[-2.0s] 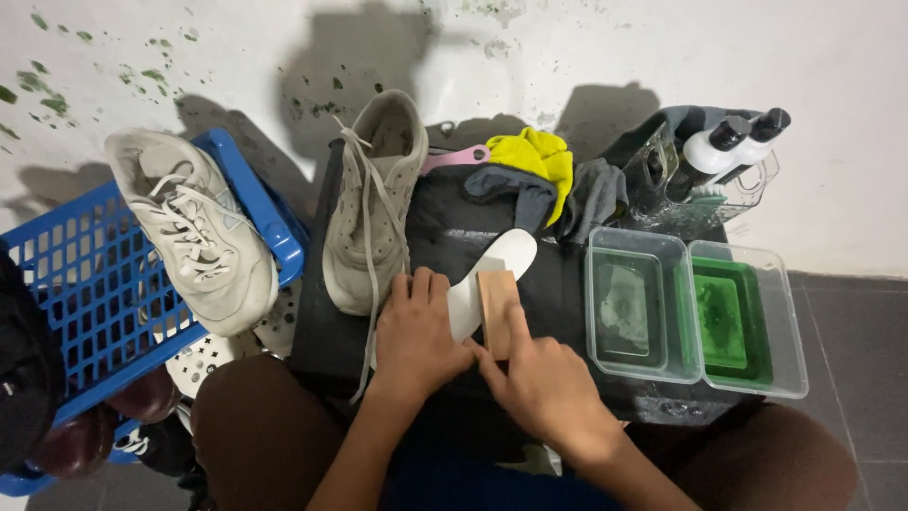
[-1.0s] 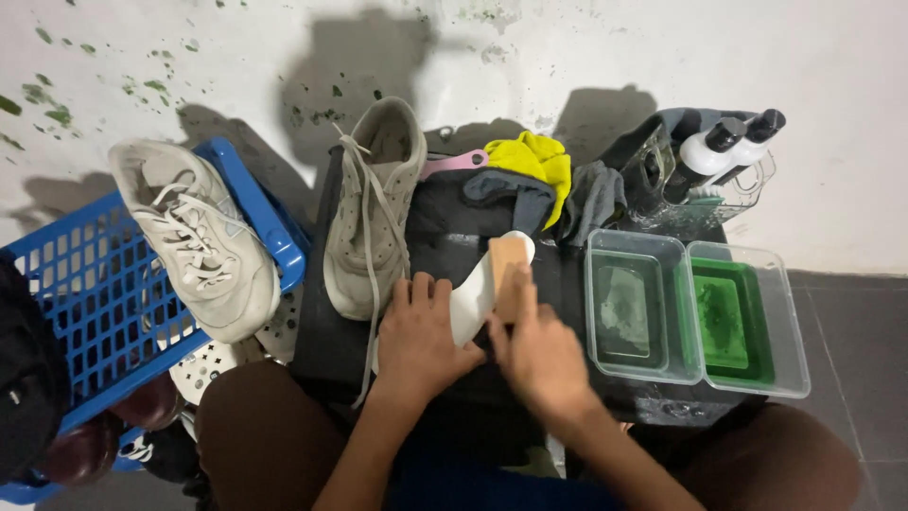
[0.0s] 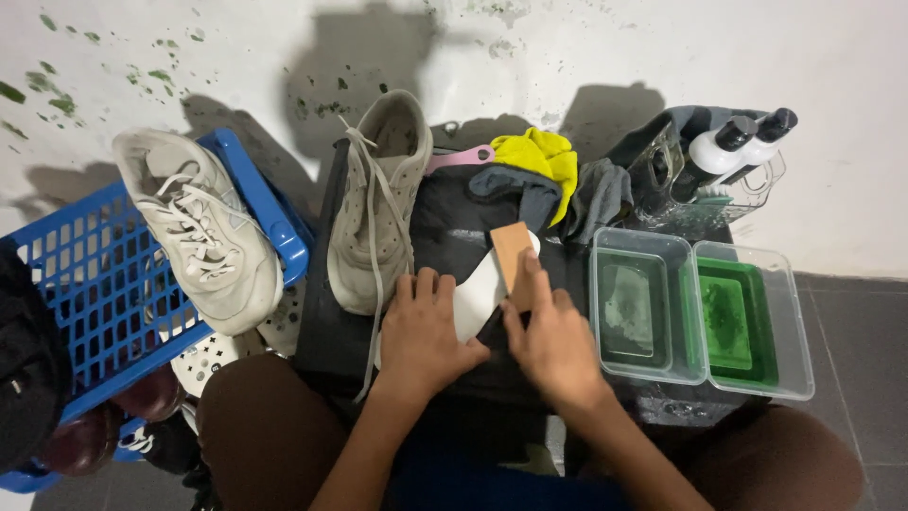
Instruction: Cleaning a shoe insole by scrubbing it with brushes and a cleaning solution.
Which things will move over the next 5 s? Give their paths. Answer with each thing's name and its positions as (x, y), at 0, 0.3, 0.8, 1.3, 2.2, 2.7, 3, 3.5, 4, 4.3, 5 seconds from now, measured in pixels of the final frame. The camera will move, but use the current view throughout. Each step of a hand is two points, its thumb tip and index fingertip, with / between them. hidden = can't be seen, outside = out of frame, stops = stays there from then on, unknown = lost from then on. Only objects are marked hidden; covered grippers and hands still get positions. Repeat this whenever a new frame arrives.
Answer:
wooden scrub brush: (518, 264) (516, 264) (496, 284) (496, 287) (492, 292) (503, 279) (497, 282) (494, 286) (493, 290) (492, 284) (504, 280)
right hand: (504, 306)/(528, 256) (502, 304)/(528, 257) (489, 328)/(503, 274) (483, 330)/(504, 270) (486, 334)/(501, 270) (505, 322)/(512, 260) (500, 325)/(509, 265) (486, 328)/(507, 286) (488, 332)/(509, 295) (483, 323)/(504, 287) (497, 319)/(524, 289)

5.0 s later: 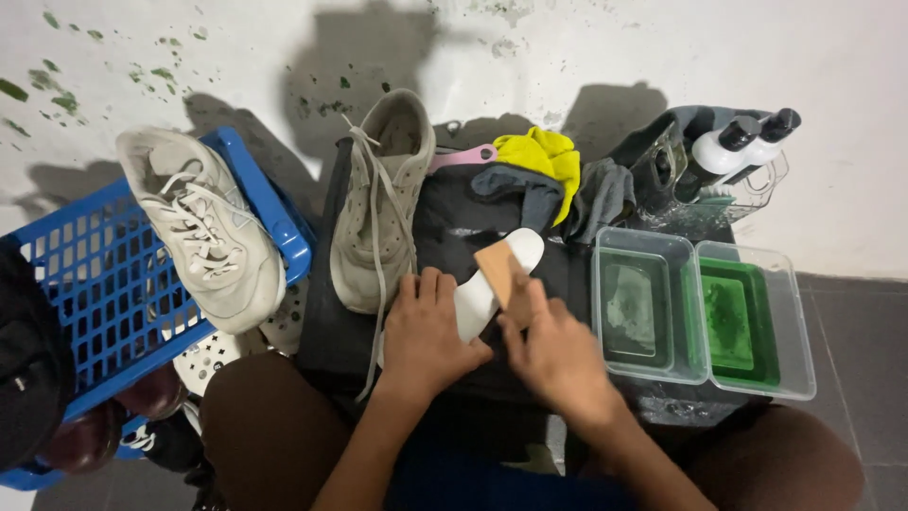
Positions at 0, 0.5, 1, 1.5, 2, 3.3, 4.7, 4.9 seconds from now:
wooden scrub brush: (506, 281) (515, 275) (510, 283) (527, 274) (523, 264) (519, 281) (524, 265) (518, 268)
right hand: (499, 320)/(526, 289) (496, 315)/(530, 289) (491, 322)/(522, 288) (499, 314)/(536, 281) (507, 300)/(540, 268) (496, 320)/(524, 265) (512, 301)/(529, 248) (508, 304)/(522, 249)

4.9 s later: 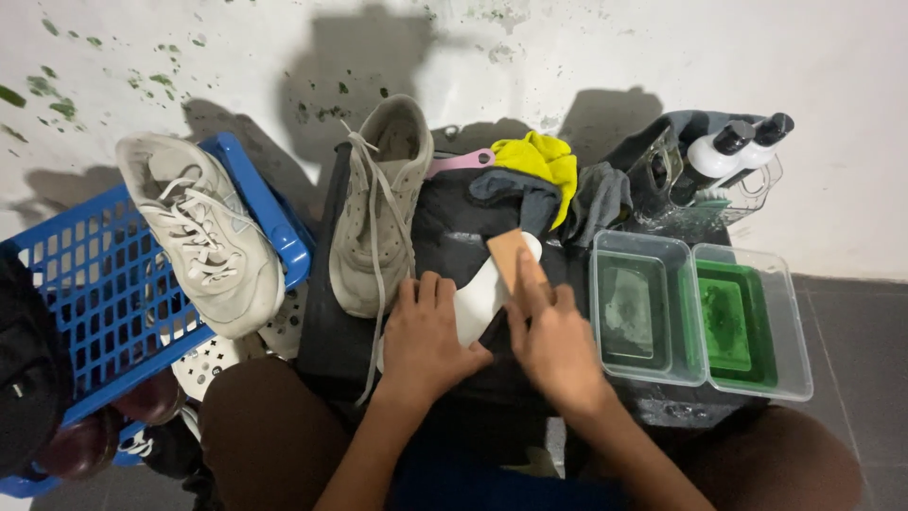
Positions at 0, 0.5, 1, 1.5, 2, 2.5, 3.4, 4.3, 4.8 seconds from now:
wooden scrub brush: (518, 271) (508, 284) (511, 281) (516, 272) (501, 286) (490, 297) (491, 294) (488, 298) (497, 298)
right hand: (507, 306)/(521, 252) (492, 321)/(510, 267) (499, 319)/(516, 263) (507, 309)/(523, 254) (494, 327)/(502, 272) (487, 340)/(492, 280) (488, 334)/(494, 270) (486, 343)/(489, 284) (494, 341)/(497, 274)

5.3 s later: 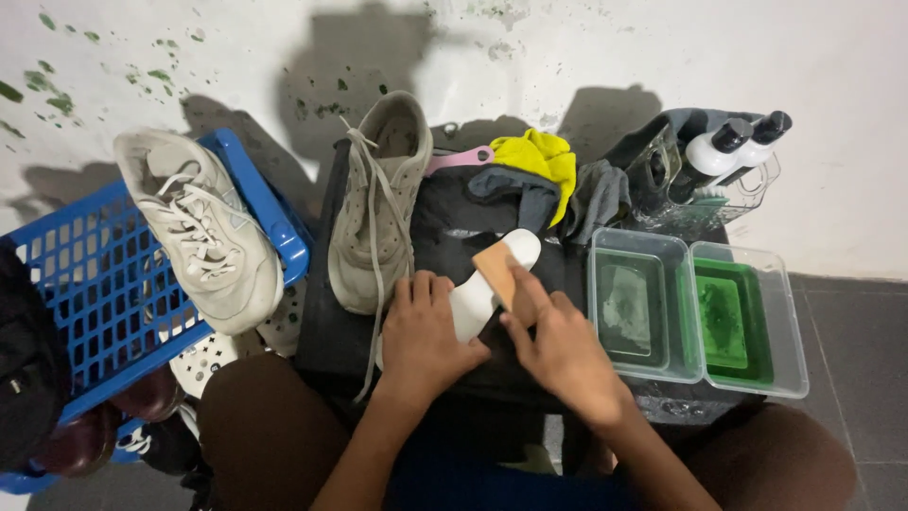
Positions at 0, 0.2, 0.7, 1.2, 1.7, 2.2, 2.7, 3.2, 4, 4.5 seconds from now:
wooden scrub brush: (506, 280) (494, 292) (511, 283) (511, 283) (525, 270) (523, 269) (528, 281) (523, 289) (525, 285) (518, 292)
right hand: (505, 317)/(513, 255) (496, 335)/(499, 273) (491, 322)/(519, 271) (490, 322)/(518, 273) (508, 308)/(531, 256) (509, 306)/(533, 255) (493, 310)/(541, 275) (489, 322)/(523, 266) (498, 320)/(523, 268) (497, 328)/(514, 268)

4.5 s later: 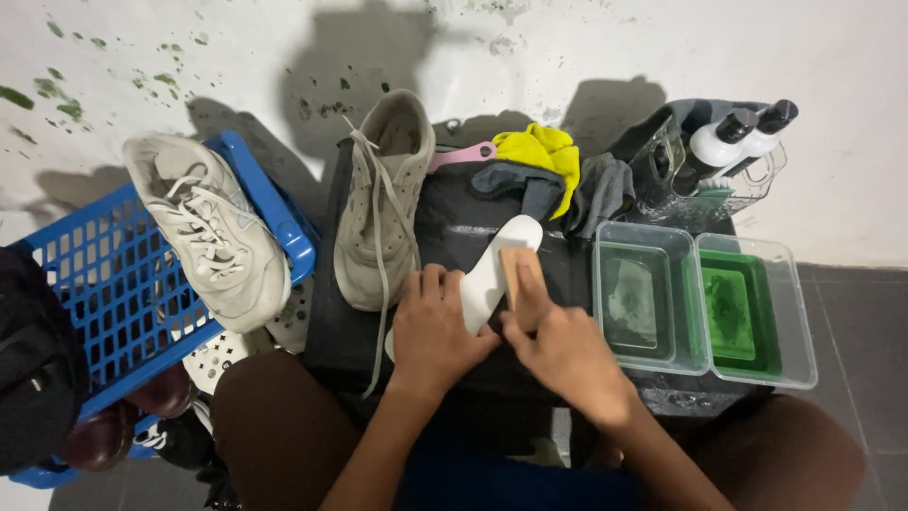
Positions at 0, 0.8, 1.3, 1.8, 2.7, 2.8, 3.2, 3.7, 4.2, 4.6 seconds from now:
wooden scrub brush: (522, 287) (513, 306) (511, 309) (505, 321) (500, 280) (509, 266) (495, 285) (505, 278) (509, 270) (493, 288)
left hand: (479, 332)/(454, 286) (482, 329)/(454, 284) (482, 325)/(457, 283) (490, 332)/(460, 276) (474, 340)/(455, 263) (472, 340)/(454, 262) stops
right hand: (501, 323)/(518, 263) (511, 351)/(511, 302) (510, 368)/(509, 319) (504, 365)/(491, 305) (484, 313)/(512, 307) (504, 301)/(507, 261) (485, 321)/(502, 302) (492, 319)/(511, 300) (503, 310)/(506, 267) (479, 321)/(493, 303)

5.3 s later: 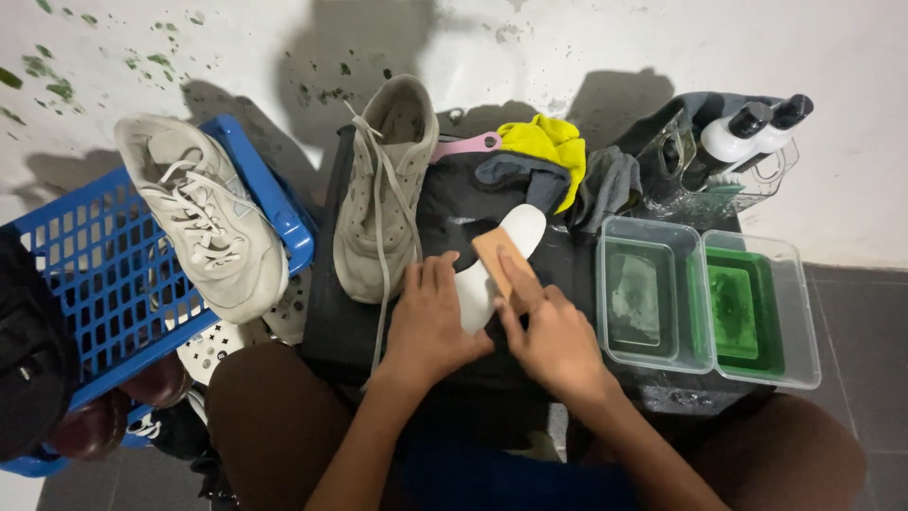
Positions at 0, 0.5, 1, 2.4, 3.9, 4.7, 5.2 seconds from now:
white shoe insole: (472, 285) (470, 288) (470, 289) (467, 274) (495, 280) (504, 280) (493, 287)
wooden scrub brush: (508, 267) (502, 274) (502, 275) (580, 250) (717, 262) (755, 278) (592, 282)
left hand: (475, 335)/(453, 255) (474, 339)/(455, 258) (474, 336)/(454, 256) (467, 288)/(456, 273) (505, 294)/(486, 256) (515, 296)/(496, 254) (506, 308)/(495, 268)
right hand: (497, 304)/(501, 254) (490, 308)/(495, 256) (495, 317)/(495, 265) (622, 247)/(577, 281) (712, 272)/(727, 277) (741, 287)/(775, 288) (581, 302)/(614, 280)

